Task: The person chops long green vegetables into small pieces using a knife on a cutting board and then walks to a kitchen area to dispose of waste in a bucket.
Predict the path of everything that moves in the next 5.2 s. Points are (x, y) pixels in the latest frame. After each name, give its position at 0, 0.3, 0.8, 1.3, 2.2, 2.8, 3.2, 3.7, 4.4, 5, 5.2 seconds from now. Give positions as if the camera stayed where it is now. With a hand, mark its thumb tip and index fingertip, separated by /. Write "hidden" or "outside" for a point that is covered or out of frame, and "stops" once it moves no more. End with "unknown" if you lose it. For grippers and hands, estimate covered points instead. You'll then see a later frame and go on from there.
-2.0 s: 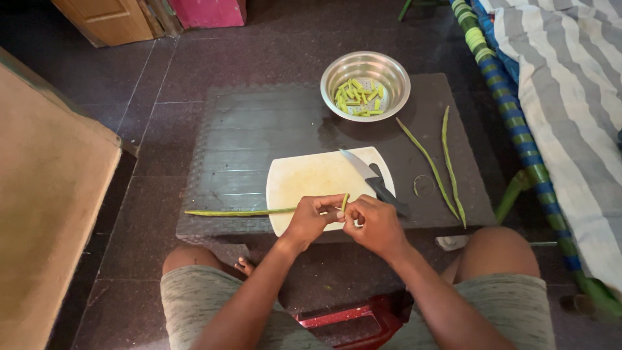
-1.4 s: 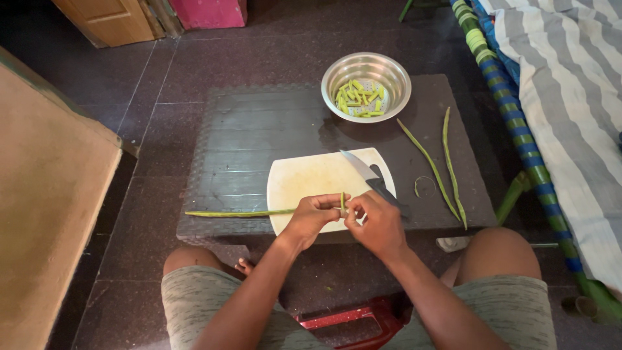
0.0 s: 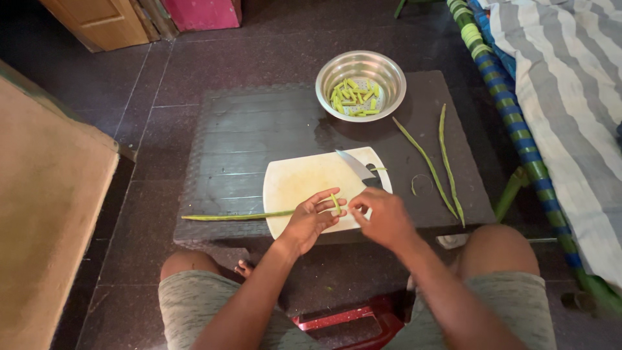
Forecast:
short green drumstick piece: (335, 203) (336, 203) (337, 204) (338, 206) (340, 219) (335, 210) (335, 207) (335, 208) (340, 210) (337, 216) (332, 210)
left hand: (335, 215)/(338, 191) (337, 213)/(337, 191) (338, 212)/(341, 190) (339, 218)/(346, 195) (343, 222)/(348, 213) (331, 208)/(332, 204) (332, 205)/(332, 201) (333, 211)/(338, 203) (338, 220)/(345, 206) (331, 225)/(340, 218) (326, 219)/(336, 209)
right hand: (353, 210)/(352, 205) (342, 214)/(344, 210) (342, 216)/(343, 212) (341, 216)/(346, 212) (369, 191)/(373, 189) (345, 216)/(343, 208) (343, 216)/(341, 209) (343, 220)/(340, 212) (345, 222)/(350, 218) (373, 193)/(373, 193) (402, 178)/(407, 172)

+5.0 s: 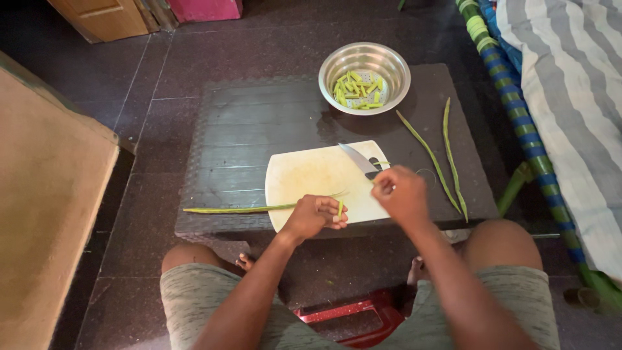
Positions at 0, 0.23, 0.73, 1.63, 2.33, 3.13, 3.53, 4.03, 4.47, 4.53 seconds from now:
short green drumstick piece: (340, 208) (334, 202) (336, 196) hidden hidden hidden hidden hidden hidden hidden
long green drumstick pod: (259, 209) (259, 209) (259, 209) (263, 217) (287, 198) (302, 215) (356, 191) (333, 249) (324, 237) (324, 237)
left hand: (334, 217)/(343, 210) (329, 211)/(339, 201) (335, 206)/(334, 205) (320, 202)/(321, 191) (330, 202)/(331, 202) (334, 196)/(332, 188) (346, 191)/(348, 185) (327, 183)/(336, 184) (307, 186)/(315, 187) (304, 185)/(313, 186)
right hand: (376, 184)/(376, 184) (406, 169)/(411, 162) (338, 191)/(338, 188) (383, 197)/(382, 182) (351, 210)/(347, 214) (364, 185)/(361, 196) (366, 176)/(358, 191) (343, 184)/(336, 198) (332, 190)/(324, 202) (330, 189)/(323, 202)

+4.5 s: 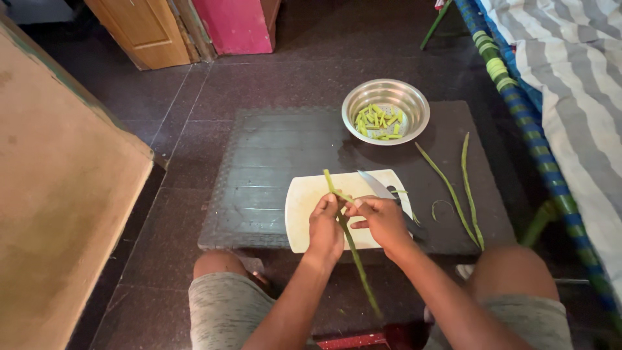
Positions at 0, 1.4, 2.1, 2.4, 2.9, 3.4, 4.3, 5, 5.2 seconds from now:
long green drumstick pod: (350, 241) (345, 201) (344, 196) (324, 230) (326, 216) (340, 197) (350, 180) (358, 176) (369, 174)
left hand: (332, 195)/(341, 197) (290, 185)/(295, 180) (342, 181)/(352, 179) (361, 198)/(364, 194) (374, 208)/(381, 203) (364, 196)/(360, 207) (371, 214)/(370, 224) (374, 222)/(380, 219) (377, 227)/(384, 224)
right hand: (358, 201)/(349, 213) (430, 207)/(421, 218) (439, 228)/(458, 194) (416, 234)/(425, 209) (411, 211)/(417, 184) (394, 210)/(391, 210) (384, 240)/(383, 232) stops

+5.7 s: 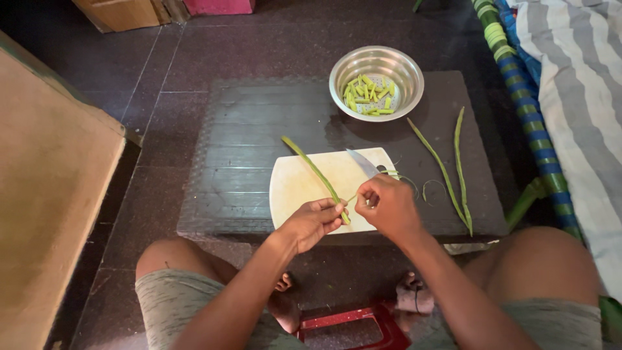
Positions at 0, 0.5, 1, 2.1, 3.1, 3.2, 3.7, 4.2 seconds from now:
long green drumstick pod: (321, 177) (317, 169) (330, 163) (293, 179) (307, 171) stops
left hand: (340, 206)/(346, 206) (343, 209)/(346, 207) (345, 217)/(345, 217) (338, 198)/(338, 195) (342, 202)/(345, 197) stops
right hand: (359, 197)/(363, 193) (374, 172)/(379, 168) (403, 150)/(407, 149) (416, 163)/(423, 154) (355, 219)/(352, 214) (353, 218)/(353, 213) (357, 220)/(350, 215) (355, 224)/(351, 217)

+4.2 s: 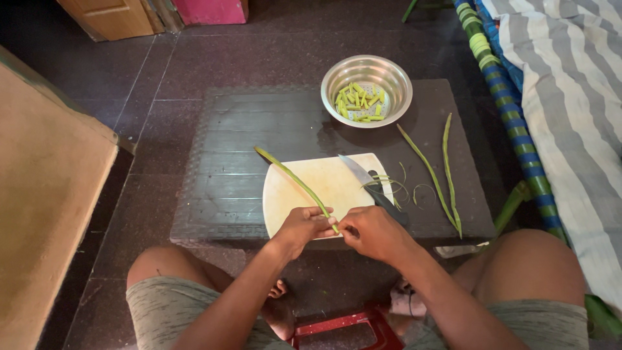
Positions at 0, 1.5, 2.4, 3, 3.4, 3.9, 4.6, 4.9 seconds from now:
long green drumstick pod: (301, 185) (313, 188) (309, 186) (292, 193) (305, 204) (293, 201) stops
left hand: (333, 219)/(333, 213) (335, 238)/(340, 218) (334, 241)/(338, 220) (335, 234)/(336, 223) (339, 257)/(341, 243) (327, 241)/(328, 227) stops
right hand: (346, 235)/(342, 228) (340, 237)/(347, 228) (344, 236)/(340, 230) (340, 233)/(343, 228) (348, 217)/(350, 214) (398, 186)/(403, 186) (343, 245)/(338, 239) (339, 245)/(335, 238)

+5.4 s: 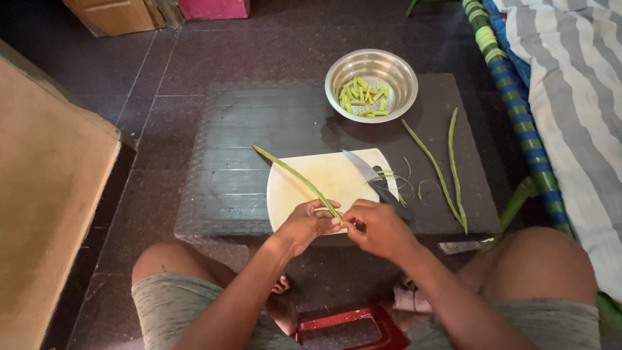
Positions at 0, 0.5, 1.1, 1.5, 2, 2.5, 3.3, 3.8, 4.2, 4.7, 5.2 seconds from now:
long green drumstick pod: (302, 180) (306, 180) (307, 185) (312, 182) (310, 181) (311, 182) (307, 190) (310, 194) (308, 192) (311, 195) (318, 195)
left hand: (336, 219)/(338, 206) (338, 225)/(341, 209) (340, 234)/(344, 218) (344, 230)/(349, 217) (335, 217)/(341, 211) (334, 207)/(336, 211) (330, 206)/(332, 206) (328, 209)/(333, 203) (328, 201)/(333, 207) (332, 201)/(338, 207) (338, 202)/(346, 209)
right hand: (347, 226)/(346, 219) (347, 229)/(347, 223) (347, 223)/(349, 220) (352, 207)/(356, 202) (347, 224)/(343, 199) (345, 224)/(343, 221) (351, 211)/(350, 210) (357, 207)/(355, 204) (354, 204)/(354, 204) (359, 196)/(357, 194) (366, 182)/(366, 179)

